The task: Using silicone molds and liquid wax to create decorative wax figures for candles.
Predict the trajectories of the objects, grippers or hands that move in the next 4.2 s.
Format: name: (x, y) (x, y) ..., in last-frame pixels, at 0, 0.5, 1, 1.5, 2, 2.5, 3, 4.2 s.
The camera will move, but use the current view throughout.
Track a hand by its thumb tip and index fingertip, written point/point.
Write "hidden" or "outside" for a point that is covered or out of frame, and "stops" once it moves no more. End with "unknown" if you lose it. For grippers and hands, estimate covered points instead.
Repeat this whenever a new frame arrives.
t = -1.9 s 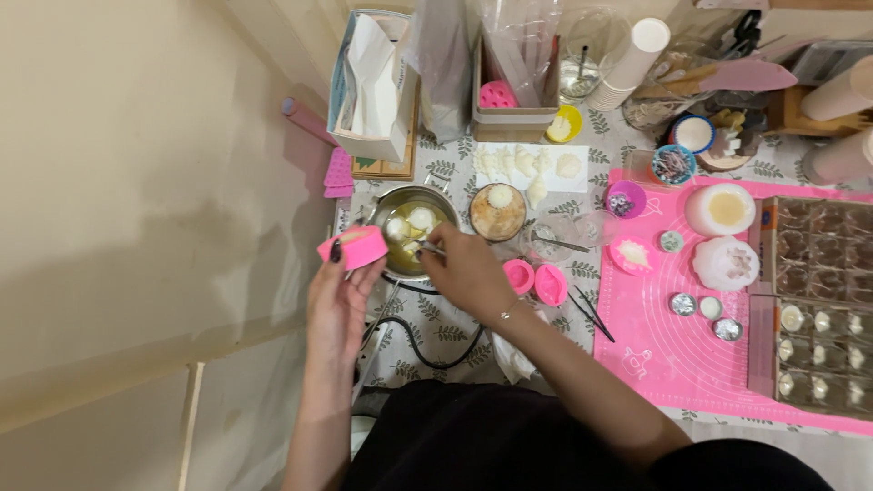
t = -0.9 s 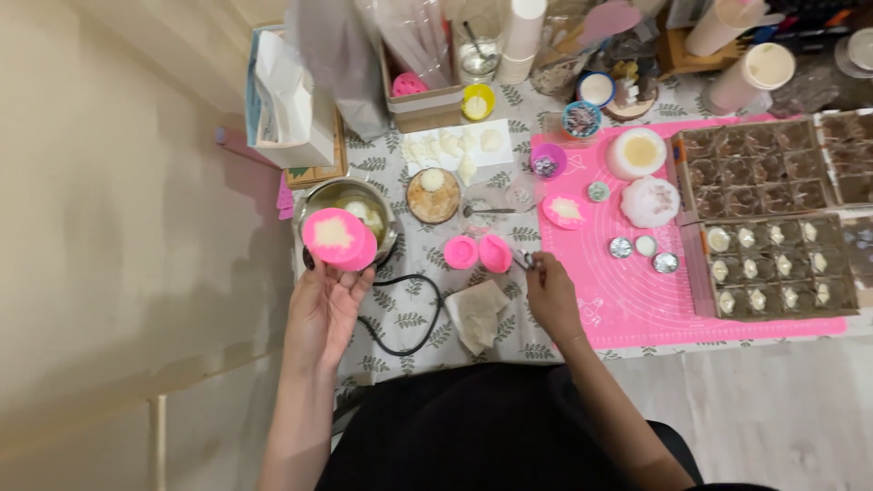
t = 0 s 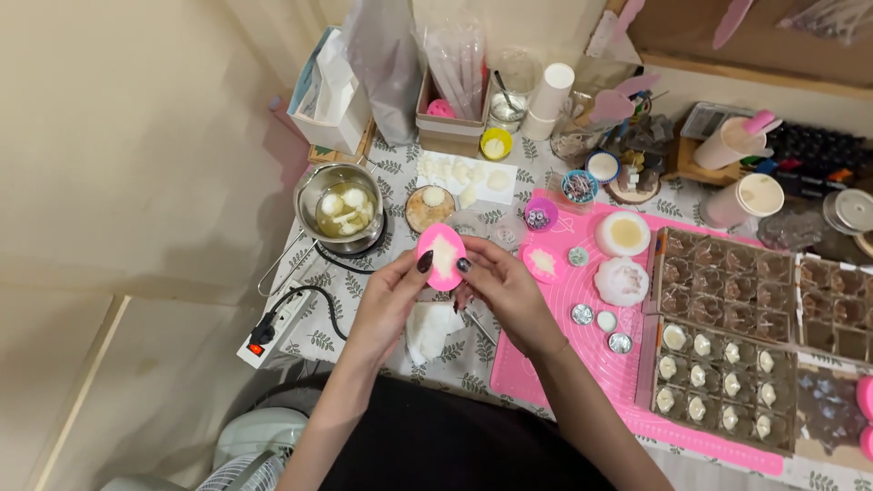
pink oval silicone mold with spiky shell cavity: (442, 256) (442, 252) (445, 244) (454, 242) stops
white spiky wax seashell: (443, 256) (444, 250) (445, 244) (455, 241) (458, 240) (451, 246) stops
left hand: (426, 269)/(443, 256) (421, 260)/(429, 234) (425, 253)/(433, 230) (432, 255)/(436, 222) (430, 254)/(441, 226) (433, 248)/(445, 233) (439, 254)/(449, 232) (424, 233)/(440, 247)
right hand: (465, 267)/(450, 245) (466, 265)/(457, 234) (465, 262)/(459, 229) (465, 268)/(461, 229) (473, 266)/(464, 228) (456, 284)/(459, 226) (465, 277)/(467, 227) (479, 270)/(472, 237)

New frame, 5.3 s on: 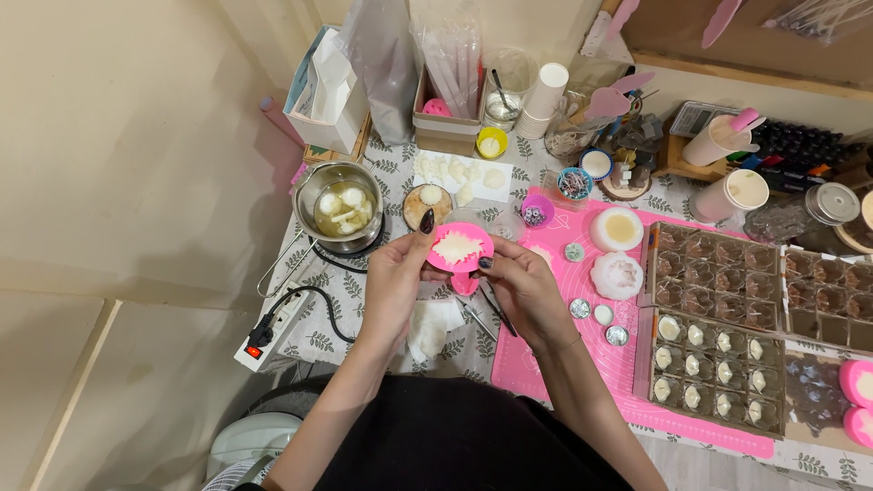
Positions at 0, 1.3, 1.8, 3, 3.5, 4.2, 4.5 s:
pink oval silicone mold with spiky shell cavity: (458, 247) (460, 247) (463, 255) (466, 253) (464, 255) (468, 266) (466, 273)
left hand: (427, 231)/(451, 243) (430, 233)/(453, 243) (437, 235)/(461, 248) (438, 236)/(456, 248) (438, 236)/(461, 253) (444, 243)/(458, 257) (448, 237)/(456, 265)
right hand: (487, 260)/(470, 239) (485, 257)/(469, 233) (490, 261)/(467, 238) (491, 262)/(479, 240) (487, 258)/(473, 244) (487, 270)/(494, 216) (485, 266)/(474, 232)

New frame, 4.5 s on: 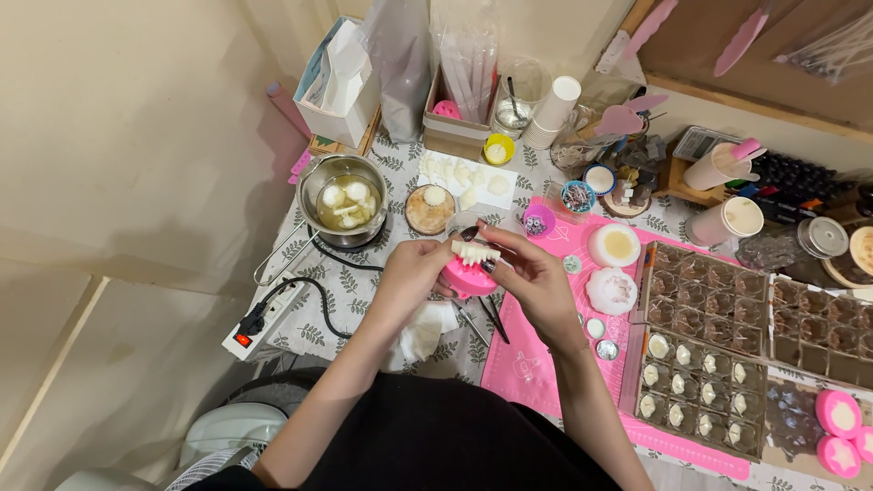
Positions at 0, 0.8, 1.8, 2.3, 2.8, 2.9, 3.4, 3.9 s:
pink oval silicone mold with spiky shell cavity: (469, 274) (456, 265) (461, 212) (467, 216) (462, 211) (460, 212) (444, 219) (416, 209)
white spiky wax seashell: (473, 251) (515, 213) (566, 209) (557, 222) (543, 225) (545, 226) (558, 251) (548, 239)
left hand: (454, 237)/(459, 265) (435, 239)/(444, 261) (416, 227)/(437, 228) (434, 238)/(439, 233) (445, 245)/(438, 230) (441, 244)/(436, 228) (418, 240)/(419, 234) (388, 230)/(393, 224)
right hand: (491, 269)/(483, 234) (544, 229)/(526, 232) (616, 233)/(578, 227) (604, 243)/(570, 240) (586, 247)/(558, 244) (584, 247)/(559, 248) (571, 282)/(547, 253) (575, 253)/(561, 247)

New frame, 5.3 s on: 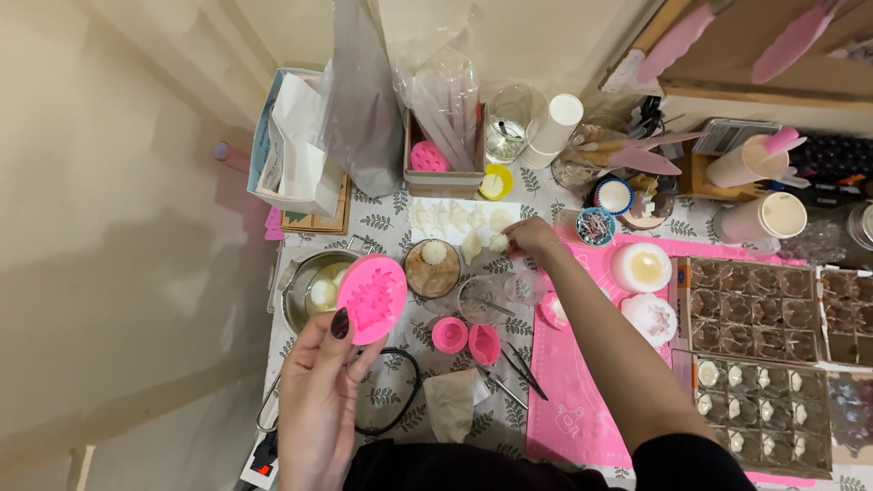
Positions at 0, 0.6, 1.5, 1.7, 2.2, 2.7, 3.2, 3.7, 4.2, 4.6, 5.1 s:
pink oval silicone mold with spiky shell cavity: (371, 299) (367, 300) (500, 380) (507, 387) (575, 387) (613, 402) (551, 338) (539, 321) (527, 331) stops
slim metal craft knife: (506, 390) (506, 390) (506, 390) (506, 390) (506, 390) (506, 390) (506, 390) (506, 390) (504, 387) (503, 351) (450, 358)
pink oval silicone mold with smooth shell cavity: (484, 344) (484, 344) (484, 344) (484, 344) (484, 344) (484, 344) (484, 344) (484, 344) (484, 344) (494, 340) (474, 377)
crumpled white tissue: (454, 402) (454, 402) (454, 402) (454, 402) (454, 402) (454, 402) (489, 393) (485, 405) (472, 410) (459, 418) (459, 418)
left hand: (336, 324)/(357, 315) (334, 326)/(354, 316) (463, 386)/(469, 373) (472, 392)/(475, 377) (543, 380)/(548, 381) (581, 393)/(579, 397) (492, 406)/(479, 383) (466, 412)/(452, 385) (464, 403)/(444, 363) (440, 392)/(428, 366) (413, 386)/(436, 388)
right hand: (511, 238)/(501, 234) (505, 236)/(506, 239) (522, 379)/(496, 371) (530, 390)/(506, 380) (594, 391)/(587, 398) (637, 398)/(613, 378) (566, 347)/(563, 335) (545, 341)/(554, 321) (510, 393)/(515, 379) (492, 362)/(512, 341) (471, 402)/(483, 362)

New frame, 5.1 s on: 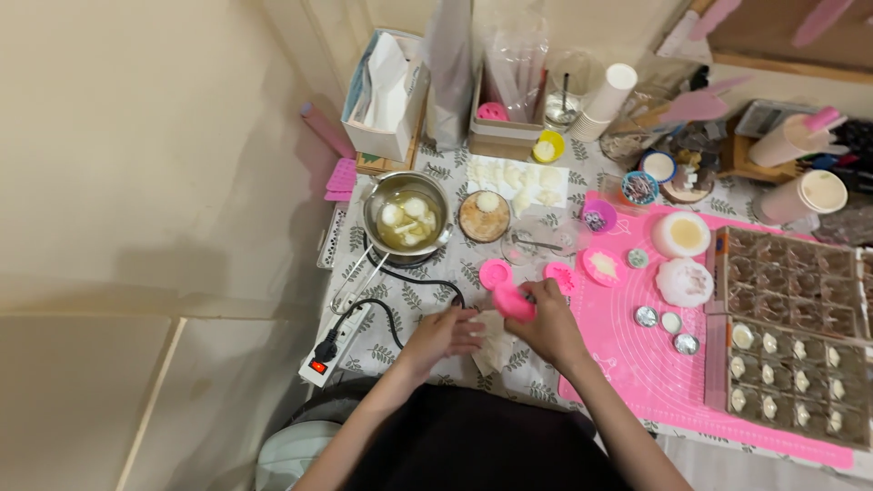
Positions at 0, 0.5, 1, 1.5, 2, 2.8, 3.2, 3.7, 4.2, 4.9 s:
slim metal craft knife: (500, 267) (425, 228) (405, 213) (407, 215) (405, 220) (411, 213) (417, 209) (481, 205) (597, 317) (609, 315)
pink oval silicone mold with smooth shell cavity: (513, 301) (395, 240) (383, 229) (379, 230) (380, 233) (377, 237) (371, 236) (400, 241) (535, 326) (540, 307)
left hand: (457, 303)/(476, 313) (363, 232)/(402, 227) (351, 222)/(372, 204) (348, 224)/(365, 204) (350, 227)/(367, 207) (348, 228)/(368, 209) (341, 229)/(362, 210) (378, 226)/(408, 224) (526, 297)/(536, 310) (519, 292)/(539, 303)
right hand: (509, 321)/(523, 289) (442, 247)/(443, 199) (418, 236)/(406, 208) (426, 239)/(409, 205) (417, 243)/(400, 206) (415, 232)/(399, 219) (426, 227)/(427, 205) (447, 220)/(448, 209) (568, 327)/(559, 330) (566, 328)/(576, 307)

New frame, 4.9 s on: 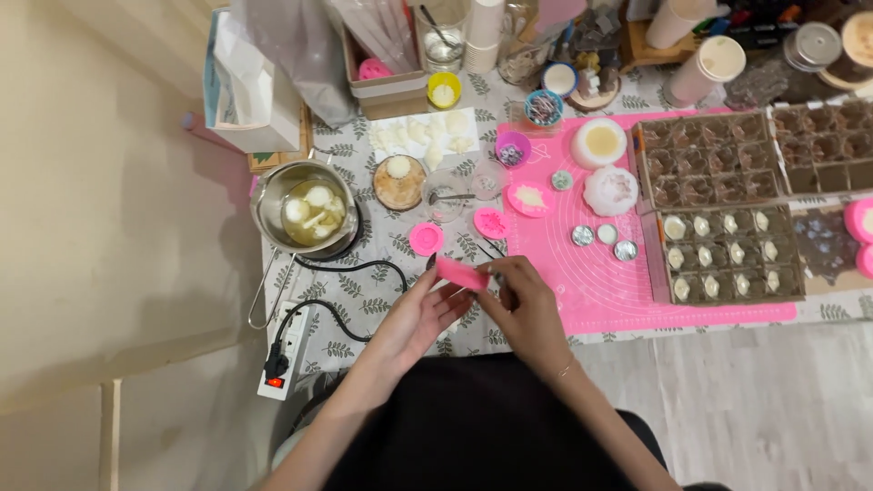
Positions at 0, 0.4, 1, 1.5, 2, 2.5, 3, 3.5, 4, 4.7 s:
slim metal craft knife: (496, 280) (410, 254) (270, 212) (262, 196) (255, 180) (259, 179) (297, 201) (406, 249) (568, 252) (522, 237)
pink oval silicone mold with smooth shell cavity: (462, 274) (369, 251) (273, 211) (252, 188) (252, 184) (250, 179) (230, 186) (364, 242) (538, 241) (499, 238)
crumpled white tissue: (427, 308) (427, 308) (427, 308) (427, 308) (427, 308) (427, 308) (427, 308) (427, 308) (427, 308) (438, 279)
left hand: (431, 269)/(458, 272) (333, 254)/(360, 232) (236, 213)/(268, 199) (218, 186)/(249, 171) (218, 184)/(248, 174) (214, 176)/(244, 158) (194, 186)/(222, 171) (349, 235)/(363, 222) (478, 259)/(456, 247) (442, 294)/(416, 271)
right hand: (480, 294)/(485, 269) (422, 264)/(397, 224) (275, 220)/(261, 206) (260, 199)/(239, 186) (257, 184)/(242, 175) (255, 189)/(241, 178) (295, 207)/(290, 198) (382, 277)/(389, 238) (543, 254)/(556, 266) (511, 246)/(513, 236)

